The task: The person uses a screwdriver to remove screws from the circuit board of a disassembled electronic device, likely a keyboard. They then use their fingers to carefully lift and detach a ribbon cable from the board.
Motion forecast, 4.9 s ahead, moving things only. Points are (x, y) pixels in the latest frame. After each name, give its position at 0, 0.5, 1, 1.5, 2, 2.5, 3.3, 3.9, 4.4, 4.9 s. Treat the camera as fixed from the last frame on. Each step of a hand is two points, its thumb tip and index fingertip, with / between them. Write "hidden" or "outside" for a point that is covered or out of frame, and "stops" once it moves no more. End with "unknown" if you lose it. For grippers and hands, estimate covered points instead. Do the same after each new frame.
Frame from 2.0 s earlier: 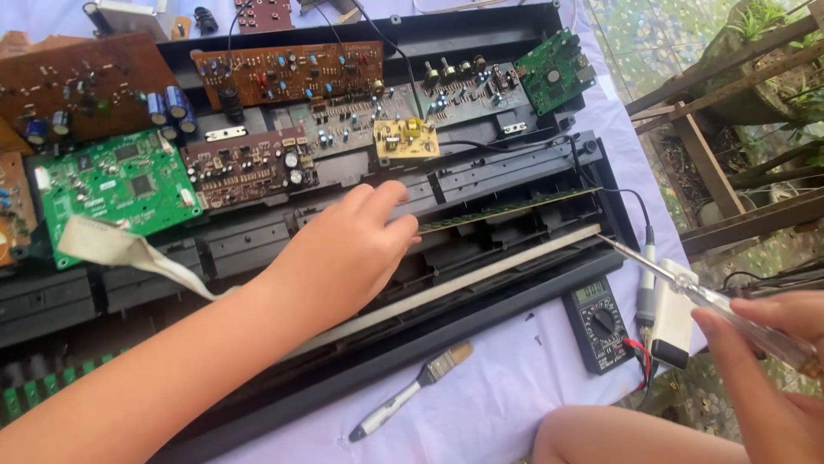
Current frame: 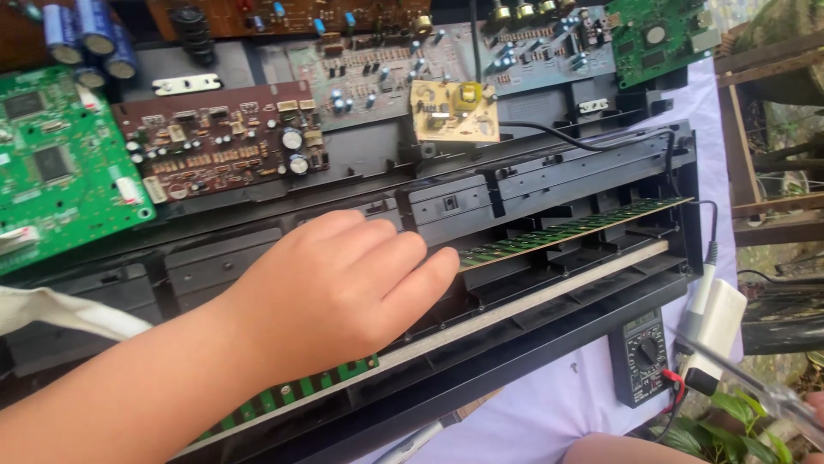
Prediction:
clear-handled tester screwdriver with brass cap: hidden outside (740, 344) (713, 348) (690, 337) (702, 315) (768, 311) outside outside outside
long green key-contact circuit board: (538, 240) (539, 247) (536, 252) (534, 256) (561, 253) (572, 248) (581, 252) (598, 262) (608, 268) (572, 283)
left hand: (427, 262)/(434, 263) (426, 285)/(432, 274) (436, 294)/(446, 285) (432, 301)/(443, 290) (419, 308)/(451, 291) (422, 305)/(454, 289) (438, 316)/(460, 286) (443, 300)/(445, 301) (464, 322)/(474, 312) (413, 397)/(438, 343)

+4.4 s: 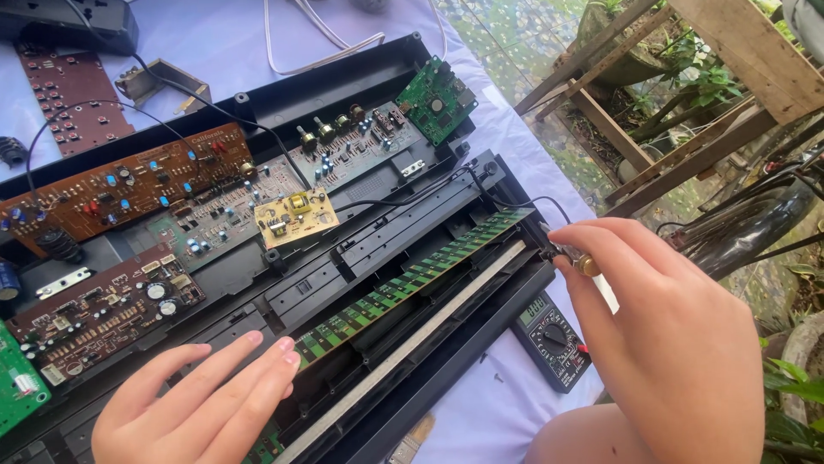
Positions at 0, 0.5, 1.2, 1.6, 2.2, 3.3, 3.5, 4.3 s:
clear-handled tester screwdriver with brass cap: (574, 259) (610, 260) (738, 320) outside outside (309, 408) (312, 411) outside
long green key-contact circuit board: (409, 284) (424, 303) (424, 304) (414, 309) stops
left hand: (293, 370)/(289, 359) (314, 455)/(324, 398) outside/(348, 404) unknown
right hand: (567, 264)/(557, 244) (599, 264)/(590, 251) (739, 325)/(711, 299) outside outside (295, 463)/(294, 392) (296, 461)/(296, 392) (234, 463)/outside

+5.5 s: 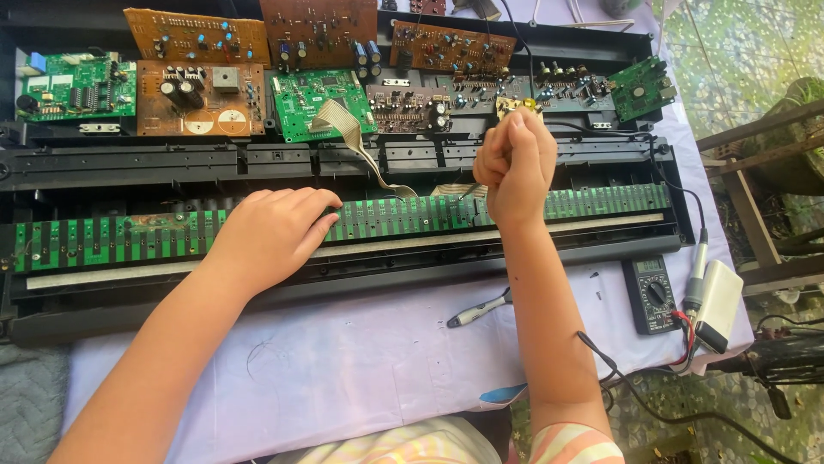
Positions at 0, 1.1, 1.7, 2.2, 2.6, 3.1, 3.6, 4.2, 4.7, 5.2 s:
clear-handled tester screwdriver with brass cap: (487, 178) (512, 166) (498, 162) (499, 162) (498, 161) (498, 162) (501, 158) hidden hidden hidden
left hand: (330, 218)/(333, 204) (478, 199)/(489, 196) (480, 187)/(477, 191) (478, 187)/(475, 194) (477, 187)/(474, 193) (477, 189)/(478, 196) (483, 193)/(485, 191) (474, 183)/(468, 188) (468, 189)/(470, 193) (467, 191)/(471, 194)
right hand: (520, 117)/(503, 146) (533, 109)/(510, 155) (516, 113)/(497, 156) (514, 112)/(494, 156) (511, 111)/(491, 156) (504, 112)/(490, 162) (487, 121)/(490, 140) (469, 123)/(474, 139) (474, 124)/(472, 146) (485, 129)/(476, 141)

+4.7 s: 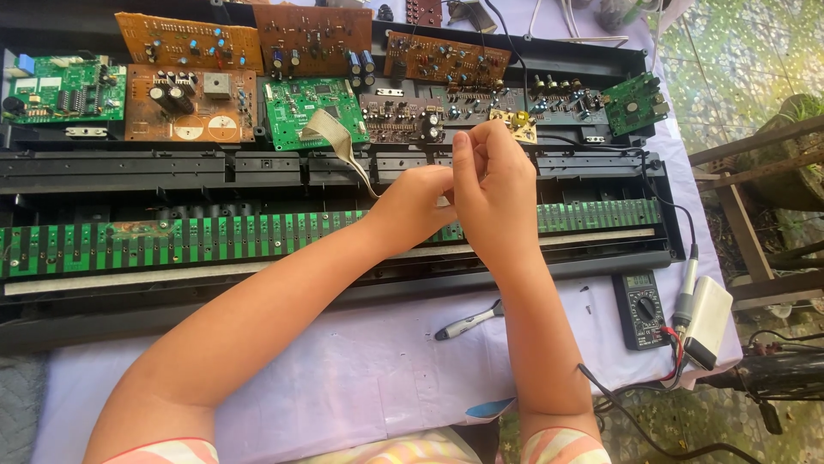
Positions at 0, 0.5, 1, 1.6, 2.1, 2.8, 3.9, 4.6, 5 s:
left hand: (459, 201)/(461, 204) (458, 202)/(461, 205) (472, 208)/(475, 211) (472, 212)/(466, 202) (472, 203)/(472, 200) (474, 202)/(475, 198) (469, 200)/(475, 202) (469, 203)/(477, 204) (477, 208)/(474, 204)
right hand: (463, 138)/(462, 159) (474, 143)/(465, 154) (493, 120)/(471, 145) (498, 121)/(475, 150) (491, 119)/(482, 175) (505, 122)/(486, 178) (495, 124)/(475, 177) (486, 130)/(482, 190) (481, 130)/(479, 188)

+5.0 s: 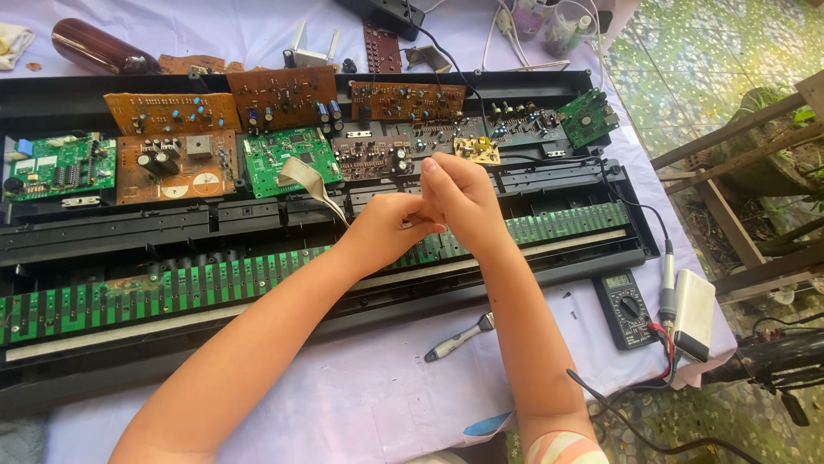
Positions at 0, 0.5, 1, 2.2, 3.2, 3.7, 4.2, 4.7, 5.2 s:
clear-handled tester screwdriver with brass cap: hidden (440, 220) (438, 213) (450, 187) (454, 188) (449, 190) (453, 202) (443, 200) (444, 209)
left hand: (442, 228)/(439, 225) (436, 229)/(438, 229) (434, 228)/(430, 223) (434, 226)/(437, 218) (438, 227)/(439, 221) (445, 225)/(436, 223) (435, 224)/(431, 227) (437, 229)/(427, 219) (425, 236)/(417, 234)
right hand: (428, 158)/(435, 210) (436, 162)/(444, 214) (449, 152)/(440, 202) (436, 150)/(433, 180) (425, 158)/(436, 178) (414, 168)/(430, 173) (432, 211)/(447, 196) (434, 199)/(437, 182) (443, 217)/(436, 199)

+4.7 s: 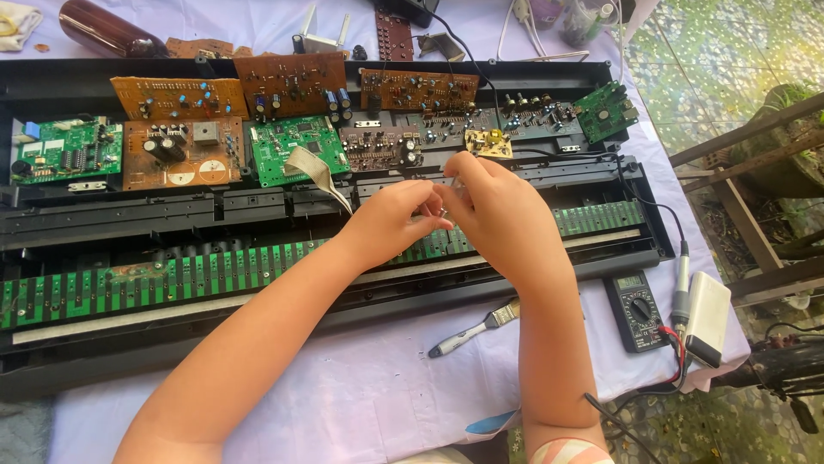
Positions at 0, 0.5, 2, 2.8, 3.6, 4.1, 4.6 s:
clear-handled tester screwdriver with brass cap: (453, 196) (454, 205) (461, 208) (459, 201) (459, 202) (505, 195) (562, 182)
left hand: (446, 224)/(435, 214) (433, 231)/(425, 229) (434, 227)/(432, 229) (432, 226)/(424, 225) stops
right hand: (444, 195)/(447, 177) (453, 213)/(446, 194) (461, 207)/(459, 194) (449, 196)/(454, 185) (460, 209)/(449, 190) (505, 207)/(503, 178) (546, 186)/(559, 166)

